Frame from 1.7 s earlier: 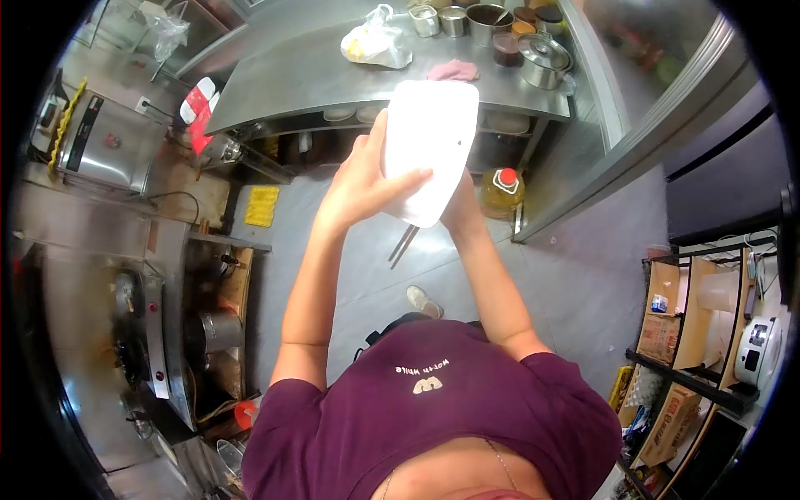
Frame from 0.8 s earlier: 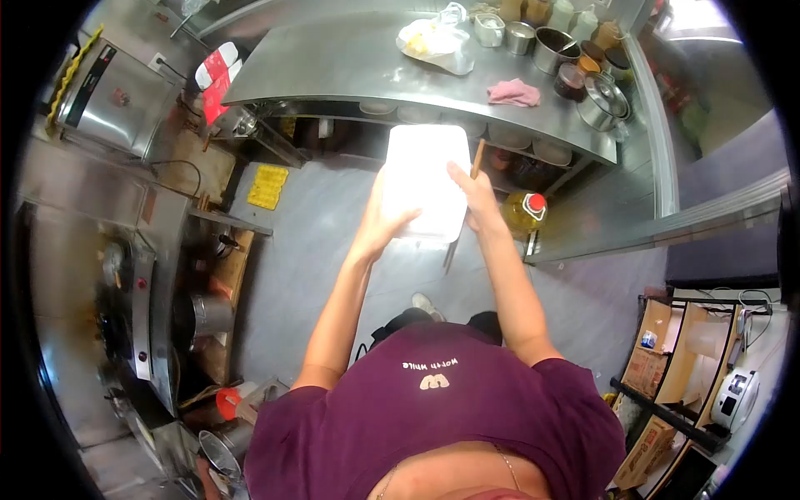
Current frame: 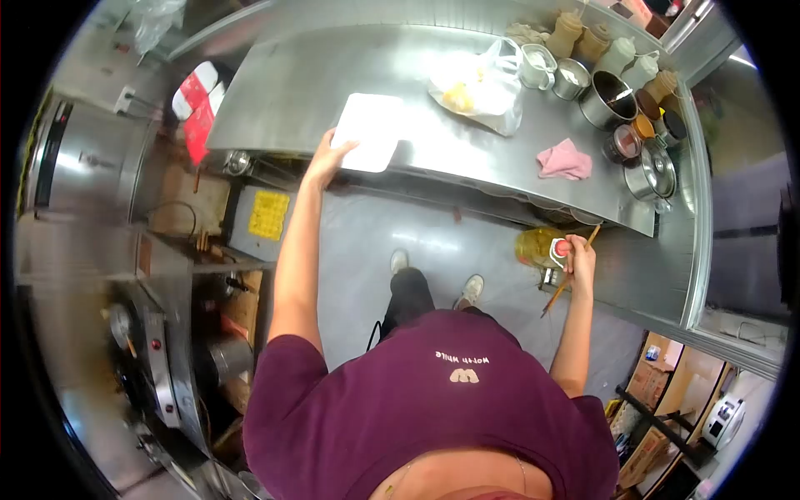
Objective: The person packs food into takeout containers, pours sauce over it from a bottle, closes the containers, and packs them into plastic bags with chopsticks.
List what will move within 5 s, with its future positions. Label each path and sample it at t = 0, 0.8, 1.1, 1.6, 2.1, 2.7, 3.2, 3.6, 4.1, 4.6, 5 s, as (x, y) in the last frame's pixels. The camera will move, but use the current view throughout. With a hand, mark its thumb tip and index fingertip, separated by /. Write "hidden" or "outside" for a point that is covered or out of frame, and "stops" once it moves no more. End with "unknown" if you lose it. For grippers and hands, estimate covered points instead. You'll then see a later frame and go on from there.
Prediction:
white foam takeout container: (368, 131) (372, 45) stops
long wooden chopsticks: (571, 269) (407, 404) (349, 436) outside outside outside outside outside outside outside outside
left hand: (360, 142)/(342, 129) (485, 62)/(490, 62) (577, 358)/(583, 361) (532, 479)/(533, 477) outside outside outside outside outside outside outside
right hand: (575, 238)/(569, 238) (497, 335)/(492, 340) (384, 444)/(385, 439) outside outside outside outside outside outside stops

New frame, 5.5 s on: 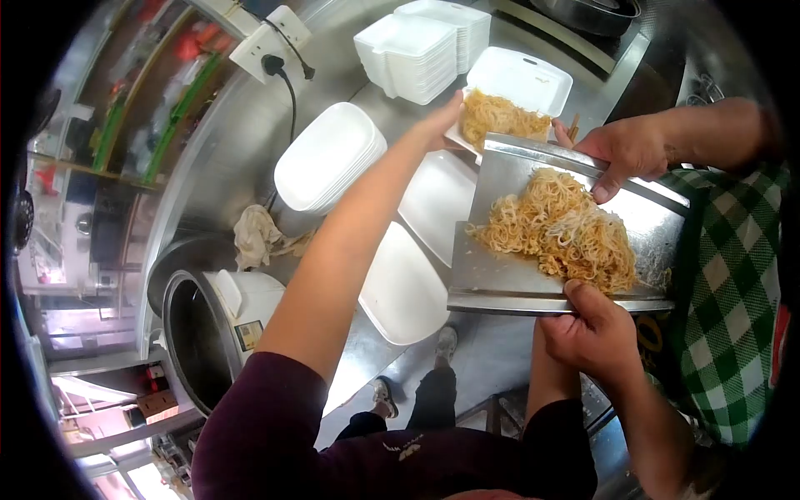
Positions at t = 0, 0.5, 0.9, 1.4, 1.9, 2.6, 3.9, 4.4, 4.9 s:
long wooden chopsticks: (572, 129) (414, 317) outside outside outside outside outside outside outside
white foam takeout container with noodles: (511, 105) (411, 172) (266, 337) (214, 467) (226, 469) (230, 476) (247, 461) (249, 464) (241, 456)
left hand: (459, 95)/(471, 108) (353, 175)/(380, 178) (198, 412)/(225, 389) outside/(209, 489) outside/(222, 488) outside/(223, 495) outside/(231, 484) outside/(233, 487) (223, 494)/(226, 480)
right hand: (551, 317)/(571, 310) (467, 197)/(461, 188) (279, 392)/(275, 359) outside/(188, 487) outside outside outside outside outside

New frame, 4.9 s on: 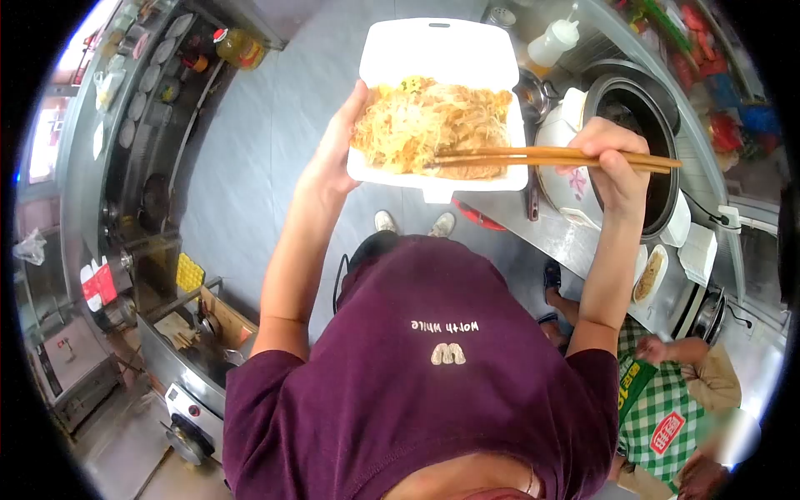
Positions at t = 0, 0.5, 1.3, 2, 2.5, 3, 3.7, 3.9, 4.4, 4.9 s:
long wooden chopsticks: (552, 157) (590, 132) (505, 192) (555, 232) stops
white foam takeout container with noodles: (439, 109) (439, 75) (372, 28) (371, 7) outside (349, 7) (359, 6) (367, 4) outside outside
squeeze bottle of amber sauce: (551, 46) (551, 46) (551, 46) (575, 47) outside outside outside outside outside (627, 59)
left hand: (365, 84)/(404, 89) (356, 56)/(393, 63) (311, 9)/(338, 21) (303, 4)/(335, 8) (296, 7)/(330, 6) (294, 13)/(330, 8) (303, 3)/(344, 2) (308, 1)/outside outside outside
right hand: (595, 156)/(574, 150) (641, 143)/(622, 148) (507, 179)/(528, 175) (554, 47)/(580, 57) (531, 2)/outside outside outside outside outside (616, 84)/(633, 87)

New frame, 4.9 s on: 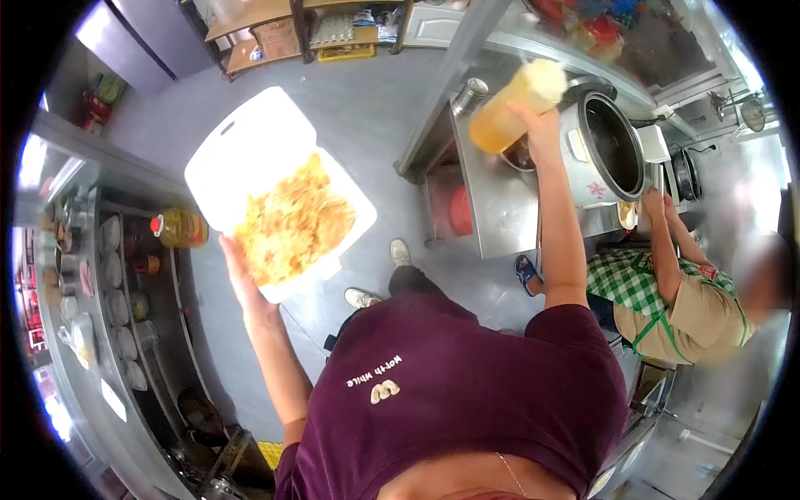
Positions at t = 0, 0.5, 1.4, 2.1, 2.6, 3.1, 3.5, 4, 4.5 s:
white foam takeout container with noodles: (279, 196) (278, 173) (221, 194) (174, 245) (158, 259) (145, 262) (142, 260) (136, 272) (140, 264)
squeeze bottle of amber sauce: (518, 106) (530, 109) (544, 111) (544, 111) (544, 111) (544, 111) (544, 111) hidden hidden
left hand: (224, 237)/(247, 215) (231, 227)/(253, 199) (210, 247)/(210, 224) (169, 335)/(175, 285) (76, 335)/(76, 320) (121, 224)/(127, 217) (94, 241)/(91, 240) (113, 301)/(113, 290) (102, 285)/(111, 274)
right hand: (507, 104)/(518, 86) (523, 100)/(540, 106) (259, 197)/(245, 180) (209, 240)/(190, 229) (204, 250)/(180, 240) (164, 239)/(150, 252) (168, 256)/(146, 245) (176, 244)/(157, 246) (168, 222)/(157, 247)

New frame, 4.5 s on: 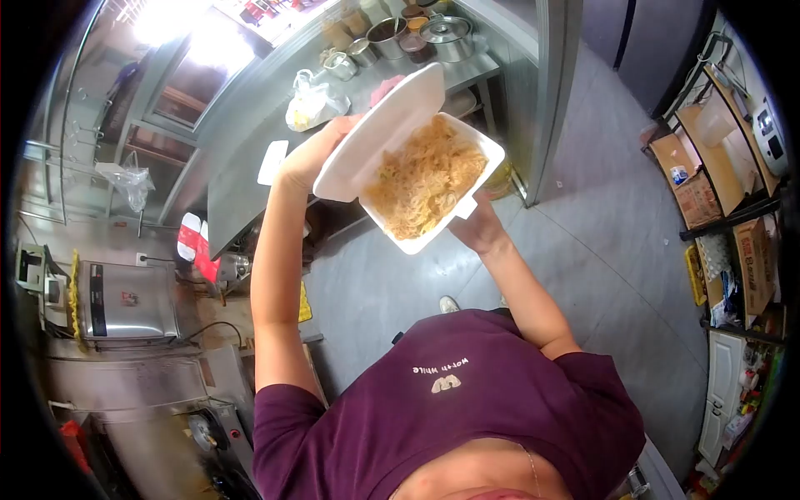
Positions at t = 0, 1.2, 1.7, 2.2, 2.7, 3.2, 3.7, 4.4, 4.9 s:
white foam takeout container with noodles: (410, 160) (411, 142) (449, 151) (410, 144) (423, 133) (420, 135) (418, 143) (403, 123) (340, 125)
left hand: (358, 119)/(380, 118) (356, 70)/(358, 71) (457, 205)/(442, 128) (390, 107)/(380, 74) (438, 136)/(414, 64) (439, 147)/(423, 74) (412, 158)/(404, 107) (406, 158)/(427, 124) (368, 155)/(363, 126)
right hand: (473, 183)/(439, 166) (483, 182)/(451, 159) (456, 171)/(444, 147) (461, 171)/(441, 147) (443, 163)/(437, 139) (443, 165)/(436, 142) (448, 156)/(435, 139) (420, 135)/(412, 122) (376, 135)/(370, 125)

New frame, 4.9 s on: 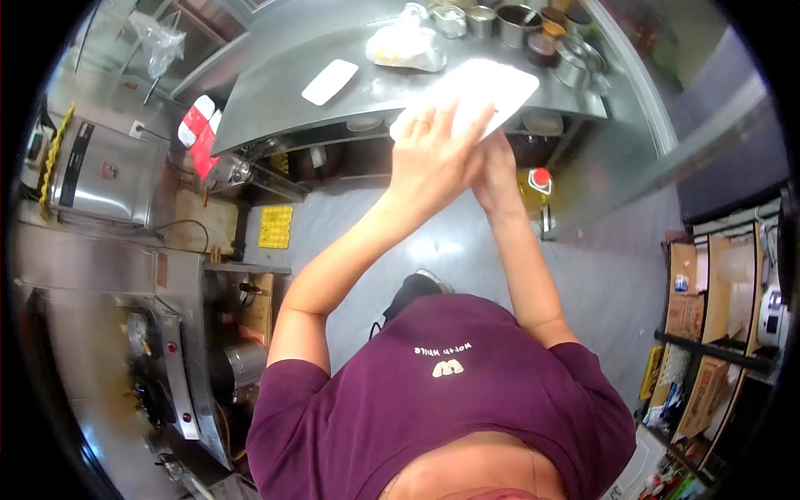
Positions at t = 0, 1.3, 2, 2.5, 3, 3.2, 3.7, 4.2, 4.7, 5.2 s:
white foam takeout container with noodles: (469, 97) (349, 96) (332, 119) (331, 122) (328, 115) (327, 115) (315, 90) stops
wrapped disposable chopsticks: hidden hidden outside outside outside outside (349, 18) (356, 86) (337, 125) (327, 112)
left hand: (473, 143)/(488, 112) (332, 108)/(332, 102) (307, 120)/(310, 126) (303, 119)/(312, 128) (300, 118)/(309, 126) (297, 111)/(302, 118) (329, 7)/(334, 5) (336, 102)/(331, 102) (315, 145)/(316, 153) (406, 167)/(413, 164)
right hand: (485, 124)/(475, 105) (428, 113)/(426, 118) outside outside outside outside (353, 13)/(350, 17) outside outside (559, 148)/(572, 137)

